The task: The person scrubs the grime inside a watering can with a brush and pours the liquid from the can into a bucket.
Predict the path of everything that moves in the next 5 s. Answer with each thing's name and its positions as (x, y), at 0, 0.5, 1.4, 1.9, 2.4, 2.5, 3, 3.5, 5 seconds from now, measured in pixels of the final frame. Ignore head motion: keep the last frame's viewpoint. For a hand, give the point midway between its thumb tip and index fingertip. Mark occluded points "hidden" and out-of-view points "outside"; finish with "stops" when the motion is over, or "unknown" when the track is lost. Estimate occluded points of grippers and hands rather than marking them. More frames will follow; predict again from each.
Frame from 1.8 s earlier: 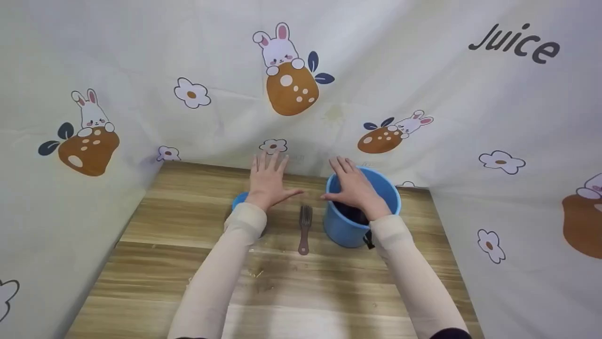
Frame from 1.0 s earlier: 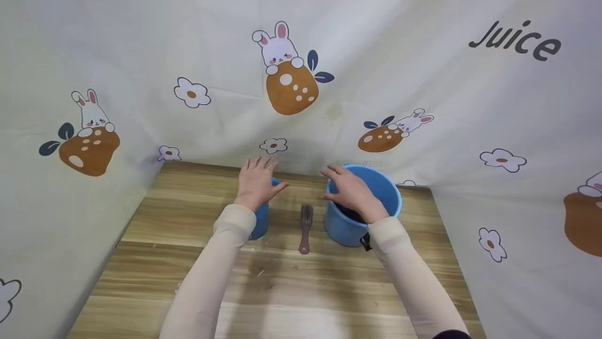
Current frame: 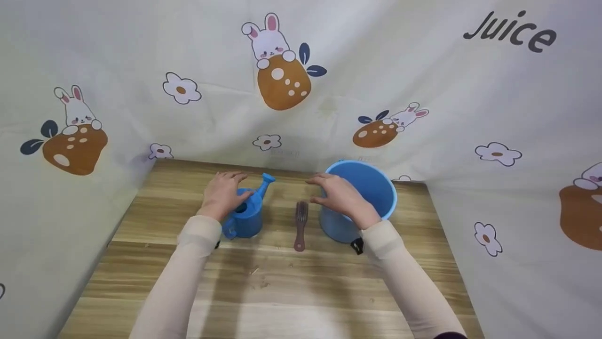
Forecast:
blue watering can: (245, 216) (245, 216) (245, 216) (245, 216) (247, 211) (248, 211) (250, 209) (252, 202) (251, 201)
left hand: (246, 187) (232, 198) (228, 224) (228, 230) stops
right hand: (305, 194) (300, 200) (294, 217) (294, 228) (298, 239) (298, 240) (300, 244) (295, 244) (301, 245)

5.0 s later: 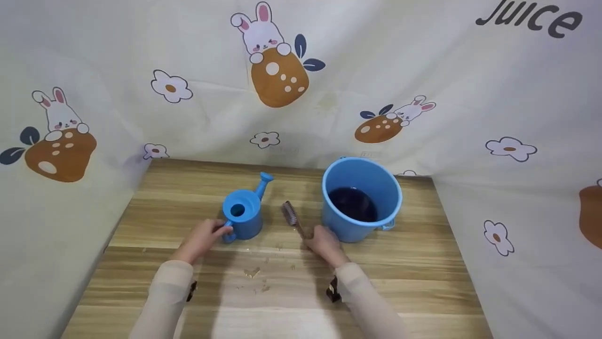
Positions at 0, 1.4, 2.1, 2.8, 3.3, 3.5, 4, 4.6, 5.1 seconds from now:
blue watering can: (244, 214) (244, 214) (241, 214) (241, 216) (245, 221) (250, 220) (255, 220) (260, 219) (261, 220)
brown scrub brush: (295, 223) (299, 214) (298, 193) (278, 199) (272, 206) (272, 208) (278, 208) stops
left hand: (228, 233) (228, 232) (231, 234) (240, 237) (244, 243) (248, 244) (250, 246) (257, 248) (257, 248)
right hand: (303, 246) (303, 222) (302, 210) (292, 212) (287, 212) (287, 211) (292, 204) (287, 202) (283, 200)

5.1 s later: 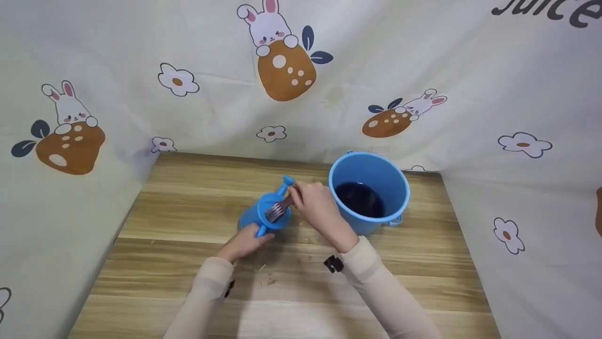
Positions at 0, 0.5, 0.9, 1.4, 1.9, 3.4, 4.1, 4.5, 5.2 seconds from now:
brown scrub brush: (283, 205) (280, 205) (277, 206) (275, 207) (275, 210) (273, 218) stops
right hand: (290, 195) (284, 194) (280, 196) (278, 198) (275, 202) (273, 221) (281, 218) (281, 216) (277, 222)

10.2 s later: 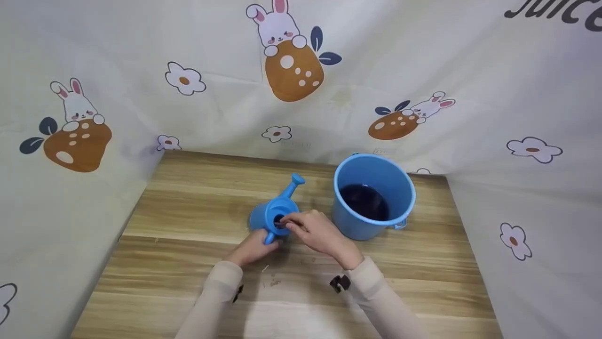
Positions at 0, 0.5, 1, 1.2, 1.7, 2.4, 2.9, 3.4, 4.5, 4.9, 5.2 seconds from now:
right hand: (279, 226) (278, 228) (275, 229) (280, 223) (282, 231) (292, 226) (286, 226) (287, 228) (295, 226) (292, 225) (285, 224)

